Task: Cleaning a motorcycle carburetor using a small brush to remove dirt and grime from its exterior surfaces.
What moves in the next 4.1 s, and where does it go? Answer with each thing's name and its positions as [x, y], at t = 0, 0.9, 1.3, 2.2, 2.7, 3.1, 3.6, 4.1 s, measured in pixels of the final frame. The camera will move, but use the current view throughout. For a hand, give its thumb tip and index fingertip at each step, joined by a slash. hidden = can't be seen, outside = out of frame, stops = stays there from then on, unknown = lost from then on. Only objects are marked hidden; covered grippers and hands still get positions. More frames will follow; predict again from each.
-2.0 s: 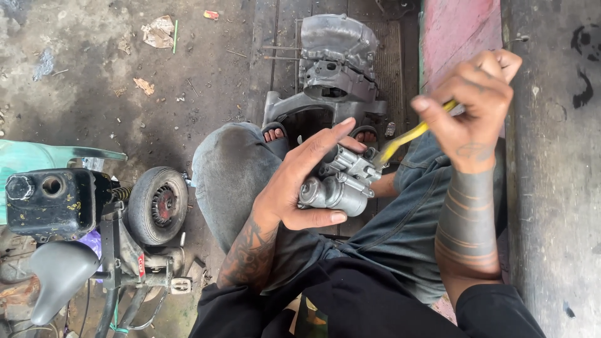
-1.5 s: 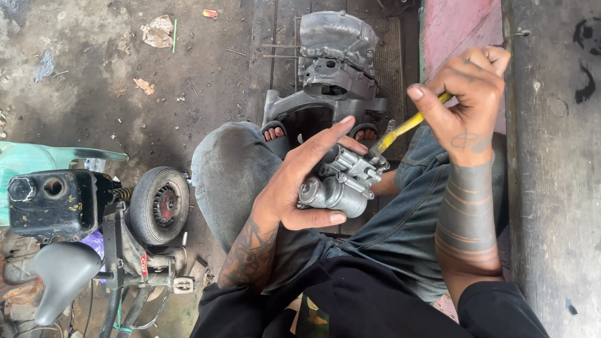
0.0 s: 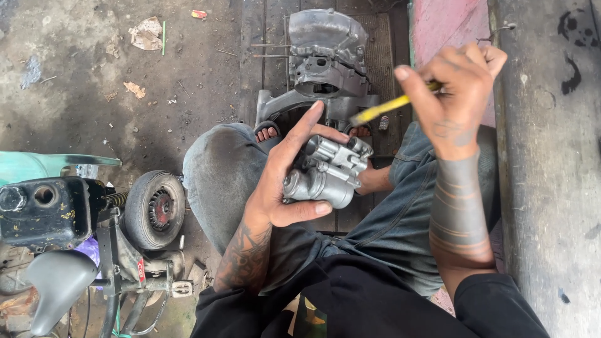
silver metal carburetor: [327, 172] [314, 136] [303, 130] [303, 129] [294, 126] [301, 129] [295, 125] [308, 127]
small yellow-handled brush: [394, 103] [397, 90] [385, 93] [368, 101] [382, 90] [349, 127] [353, 116] [366, 115]
left hand: [323, 211]/[321, 108] [286, 132]/[312, 87] [268, 119]/[304, 93] [271, 116]/[307, 93] [259, 110]/[295, 93] [269, 116]/[299, 94] [267, 111]/[289, 94] [279, 113]/[300, 99]
right hand: [395, 67]/[410, 86] [403, 65]/[415, 87] [397, 61]/[409, 88] [379, 64]/[389, 85] [398, 55]/[408, 85] [350, 88]/[366, 115] [358, 81]/[380, 101] [366, 82]/[393, 108]

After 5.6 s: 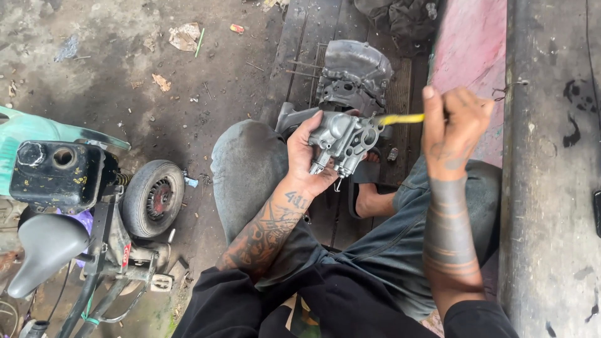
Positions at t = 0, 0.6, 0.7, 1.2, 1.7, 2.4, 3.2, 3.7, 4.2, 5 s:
silver metal carburetor: [344, 141] [347, 146] [348, 147] [352, 151] [348, 146] [341, 142] [346, 145] [347, 147] [352, 150] [351, 150]
small yellow-handled brush: [413, 118] [421, 121] [407, 130] [418, 127] [390, 144] [408, 134] [395, 147] [408, 137] [392, 152] [423, 122]
left hand: [321, 113]/[348, 115] [320, 118]/[362, 115] [323, 120]/[363, 118] [330, 123]/[367, 122] [325, 119]/[358, 117] [315, 114]/[354, 111] [321, 119]/[362, 119] [322, 121]/[362, 119] [331, 124]/[370, 123] [327, 122]/[365, 120]
right hand: [429, 85]/[434, 119] [442, 89]/[451, 123] [419, 101]/[425, 124] [436, 96]/[444, 124] [399, 106]/[407, 137] [421, 101]/[437, 131] [408, 111]/[416, 141] [423, 104]/[431, 127] [400, 115]/[411, 133] [438, 90]/[445, 122]

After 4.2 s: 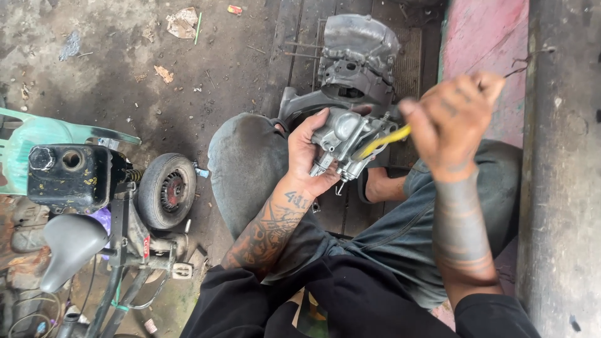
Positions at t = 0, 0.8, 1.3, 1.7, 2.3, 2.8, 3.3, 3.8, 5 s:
silver metal carburetor: [350, 138] [350, 138] [341, 133] [343, 134] [347, 135] [347, 138] [345, 140] [350, 141] [358, 151]
small yellow-handled brush: [394, 137] [428, 102] [398, 140] [402, 127] [388, 138] [440, 88] [406, 134] [418, 106] [395, 147]
left hand: [325, 112]/[368, 108] [321, 109]/[363, 105] [310, 108]/[355, 102] [312, 108]/[358, 103] [321, 110]/[357, 107] [319, 116]/[360, 102] [318, 116]/[359, 104] [326, 119]/[359, 110] [349, 130]/[374, 124]
right hand: [402, 95]/[416, 114] [444, 64]/[454, 100] [406, 98]/[417, 120] [409, 91]/[416, 110] [391, 98]/[404, 119] [471, 52]/[480, 88] [419, 96]/[427, 114] [435, 72]/[453, 106] [390, 110]/[416, 130]

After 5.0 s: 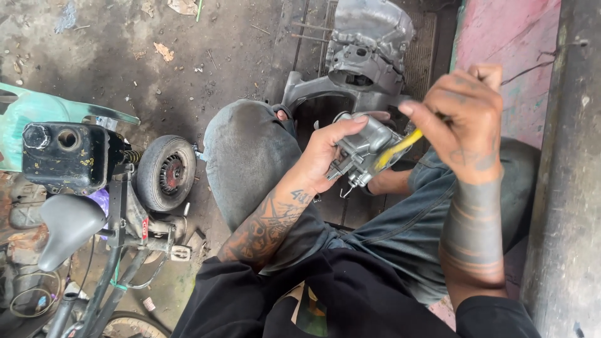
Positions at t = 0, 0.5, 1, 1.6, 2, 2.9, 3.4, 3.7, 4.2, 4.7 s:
silver metal carburetor: [366, 146] [361, 140] [362, 132] [349, 127] [343, 124] [355, 132] [354, 142] [356, 145] [363, 144] [369, 155]
small yellow-handled brush: [406, 143] [410, 131] [390, 134] [430, 107] [398, 125] [437, 113] [433, 106] [437, 100] [437, 98] [436, 104]
left hand: [358, 123]/[385, 117] [353, 114]/[372, 110] [344, 105]/[353, 114] [323, 96]/[355, 100] [312, 93]/[361, 92] [329, 105]/[364, 100] [325, 135]/[368, 92] [339, 156]/[368, 96] [369, 179]/[367, 105] [371, 189]/[375, 124]
right hand: [403, 104]/[429, 126] [412, 87]/[435, 111] [391, 97]/[408, 116] [445, 68]/[460, 98] [405, 87]/[420, 111] [456, 69]/[469, 107] [448, 63]/[460, 98] [455, 61]/[471, 97] [456, 56]/[468, 96] [445, 64]/[463, 100]

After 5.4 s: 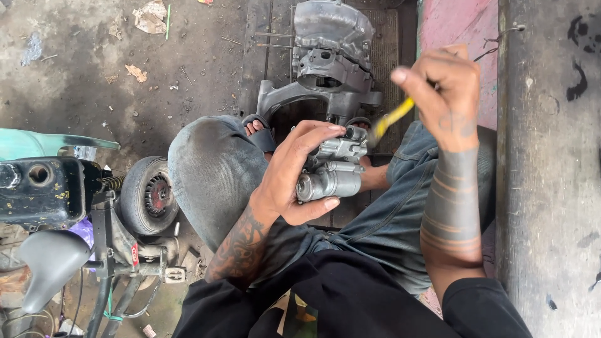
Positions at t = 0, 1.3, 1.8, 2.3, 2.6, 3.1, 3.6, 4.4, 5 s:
silver metal carburetor: [334, 163] [331, 170] [332, 171] [322, 172] [314, 158] [310, 151] [318, 156] [327, 148] [323, 142]
small yellow-handled brush: [400, 111] [394, 118] [390, 125] [384, 116] [386, 119] [376, 121] [376, 113] [359, 120] [351, 117]
left hand: [337, 200]/[337, 131] [324, 205]/[340, 118] [323, 202]/[342, 116] [313, 208]/[321, 118] [295, 186]/[301, 93] [310, 182]/[286, 98] [331, 185]/[296, 119] [344, 175]/[304, 113] [342, 166]/[295, 107]
right hand: [394, 71]/[414, 101] [383, 82]/[414, 102] [380, 84]/[413, 106] [379, 77]/[403, 102] [386, 79]/[395, 102] [381, 78]/[404, 110] [388, 66]/[404, 104] [368, 77]/[387, 105] [362, 77]/[382, 105]

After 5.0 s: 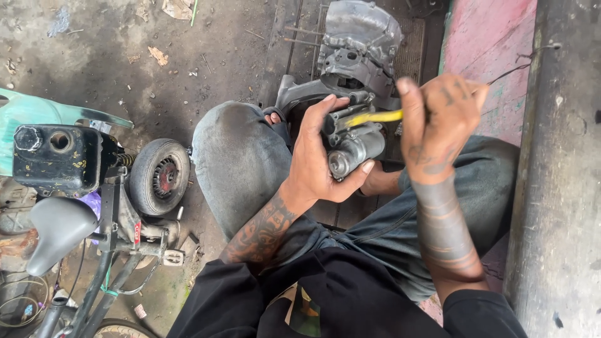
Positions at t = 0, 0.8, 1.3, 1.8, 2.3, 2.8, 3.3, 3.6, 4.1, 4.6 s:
silver metal carburetor: [353, 137] [351, 138] [333, 114] [371, 125] [365, 121] [323, 102] [318, 95] [323, 97] [321, 96] [327, 106]
small yellow-handled brush: [383, 116] [419, 89] [363, 78] [383, 75] [392, 76] [348, 107] [359, 116] [368, 106] [362, 108] [416, 81]
left hand: [368, 163]/[332, 99] [374, 163]/[330, 101] [360, 129]/[301, 78] [309, 97]/[334, 84] [333, 99]/[364, 91] [293, 97]/[306, 77] [278, 95]/[296, 76] [283, 94]/[310, 84] [286, 96]/[295, 77] [292, 104]/[310, 72]
right hand: [401, 77]/[416, 107] [447, 54]/[448, 88] [361, 98]/[343, 84] [403, 83]/[362, 89] [404, 82]/[392, 78] [359, 125]/[358, 119] [377, 132]/[378, 123] [387, 123]/[387, 107] [379, 119]/[378, 110] [422, 90]/[417, 80]

